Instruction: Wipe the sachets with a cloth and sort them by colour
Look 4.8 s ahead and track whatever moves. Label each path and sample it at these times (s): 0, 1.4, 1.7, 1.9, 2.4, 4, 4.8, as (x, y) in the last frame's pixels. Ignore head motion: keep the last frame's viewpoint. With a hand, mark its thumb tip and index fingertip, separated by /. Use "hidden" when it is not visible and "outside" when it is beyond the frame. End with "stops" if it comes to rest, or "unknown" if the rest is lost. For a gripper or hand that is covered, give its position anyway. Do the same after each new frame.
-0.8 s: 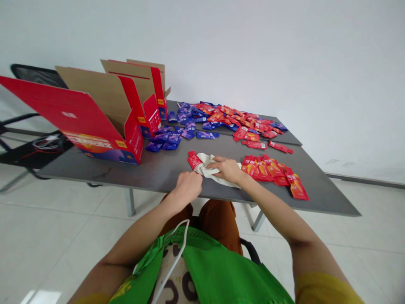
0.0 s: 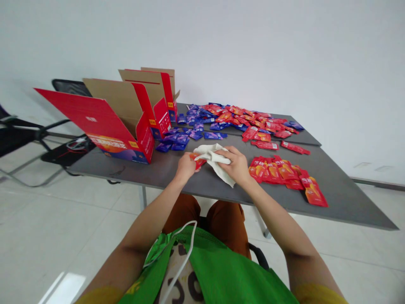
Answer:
white cloth: (215, 159) (206, 159) (205, 159) (211, 169) (209, 162) (223, 177) (238, 156)
red sachet: (199, 162) (249, 165) (245, 166) (240, 166) (253, 163) (264, 161) (264, 161)
left hand: (198, 158)/(198, 155) (249, 154)/(252, 154) unknown
right hand: (217, 160)/(213, 152) (199, 165)/(199, 161) (199, 165)/(199, 161) (198, 168)/(198, 162) (199, 168)/(200, 162) (203, 168)/(200, 165) (231, 155)/(231, 147)

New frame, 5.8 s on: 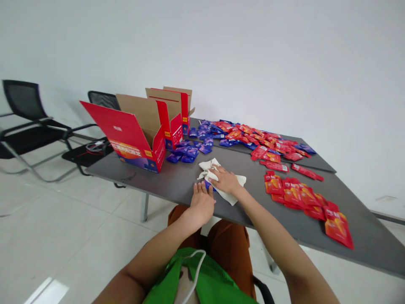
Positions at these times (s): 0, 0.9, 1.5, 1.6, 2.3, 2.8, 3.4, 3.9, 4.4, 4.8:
white cloth: (218, 177) (212, 175) (210, 182) (211, 179) (217, 177) (223, 179) (235, 171) (236, 173) stops
blue sachet: (207, 184) (210, 186) (213, 183) (213, 180) (208, 180) (210, 186) (178, 165) (187, 170) (173, 168) (175, 167)
left hand: (214, 199)/(210, 186) (211, 195)/(212, 189) (215, 195)/(210, 192) (215, 198)/(211, 191) (206, 174)/(209, 178) (205, 180)/(211, 178) (174, 180)/(173, 165) (180, 183)/(189, 173) (178, 177)/(179, 167) (176, 175)/(179, 166)
right hand: (209, 180)/(208, 170) (216, 178)/(204, 172) (214, 183)/(204, 178) (214, 185)/(204, 179) (220, 178)/(214, 169) (217, 179)/(207, 170) (230, 172)/(225, 165) stops

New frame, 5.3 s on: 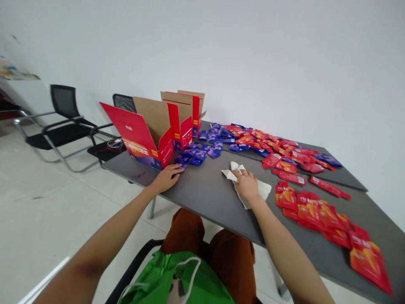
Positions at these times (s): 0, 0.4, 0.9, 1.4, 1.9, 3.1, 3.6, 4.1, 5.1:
white cloth: (244, 183) (245, 183) (245, 183) (244, 183) (244, 183) (245, 184) (244, 184) (245, 184) (234, 181)
blue sachet: (218, 146) (218, 146) (218, 146) (218, 146) (218, 146) (218, 146) (218, 146) (218, 156) (218, 183)
blue sachet: (196, 161) (196, 161) (196, 161) (196, 161) (196, 162) (185, 175) (185, 164) (185, 168) (184, 175)
left hand: (179, 174)/(185, 169) (178, 176)/(185, 170) (190, 148)/(193, 148) (198, 150)/(194, 147) (197, 154)/(194, 151) (185, 187)/(189, 181) (199, 172)/(195, 170) unknown
right hand: (236, 181)/(232, 171) (236, 181)/(232, 171) (236, 181)/(232, 172) (237, 181)/(232, 172) (236, 181)/(232, 172) (238, 181)/(232, 173) (238, 180)/(232, 173) (239, 180)/(232, 173) (221, 182)/(222, 173)

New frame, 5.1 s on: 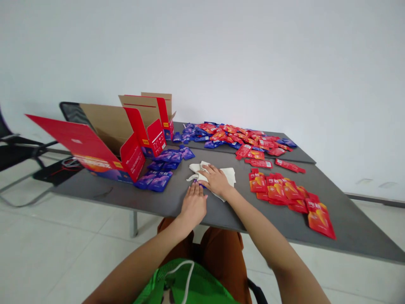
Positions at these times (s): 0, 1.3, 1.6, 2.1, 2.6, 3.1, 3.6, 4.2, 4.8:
white cloth: (212, 177) (221, 168) (204, 180) (221, 166) (218, 175) (209, 181) (204, 185) (214, 176) (215, 172)
blue sachet: (197, 182) (204, 177) (206, 169) (204, 177) (205, 176) (200, 182) (196, 181) stops
left hand: (206, 195)/(203, 186) (201, 195)/(203, 187) (201, 195)/(202, 190) (206, 197)/(201, 186) (206, 184)/(198, 176) (193, 176)/(196, 178) (185, 200)/(192, 193) (182, 201)/(192, 194) (185, 200)/(189, 201)
right hand: (199, 181)/(199, 171) (214, 167)/(211, 160) (208, 186)/(195, 179) (215, 167)/(211, 160) (220, 173)/(215, 164) (215, 184)/(206, 174) (208, 197)/(193, 188) (206, 174)/(202, 165) (205, 167)/(204, 162)

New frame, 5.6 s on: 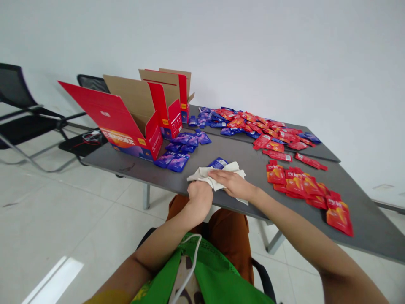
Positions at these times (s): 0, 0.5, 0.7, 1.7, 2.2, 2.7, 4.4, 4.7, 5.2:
white cloth: (213, 177) (233, 157) (237, 160) (240, 162) (241, 164) (241, 164) (244, 159) (236, 167) (234, 162)
blue sachet: (215, 168) (216, 168) (218, 168) (189, 149) (175, 140) hidden hidden hidden hidden
right hand: (224, 181)/(208, 172) (235, 160)/(225, 154) (236, 161)/(228, 154) (240, 165)/(230, 157) (241, 168)/(231, 159) (241, 168)/(231, 159) (249, 161)/(241, 146) (234, 167)/(226, 154) (232, 159)/(226, 150)

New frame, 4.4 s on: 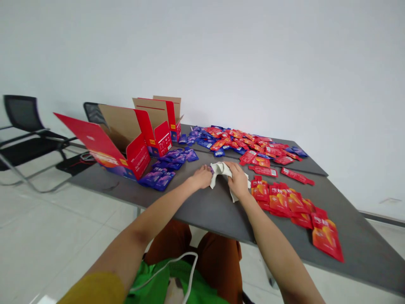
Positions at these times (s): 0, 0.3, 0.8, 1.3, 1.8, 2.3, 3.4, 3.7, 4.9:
white cloth: (225, 176) (218, 183) (217, 178) (212, 176) (219, 164) (215, 169) (219, 165) (210, 171) (214, 172)
left hand: (210, 181)/(211, 171) (209, 196)/(211, 189) (202, 191)/(203, 176) (211, 186)/(210, 180) (202, 184)/(208, 180) (202, 185)/(210, 180) (202, 186)/(208, 179) (202, 186)/(209, 180) (204, 176)/(204, 176)
right hand: (230, 177)/(222, 163) (216, 184)/(208, 170) (215, 176)/(209, 167) (212, 181)/(202, 173) (217, 168)/(209, 158) (214, 175)/(204, 169) (214, 165)/(208, 162) (216, 174)/(203, 169) (217, 173)/(214, 166)

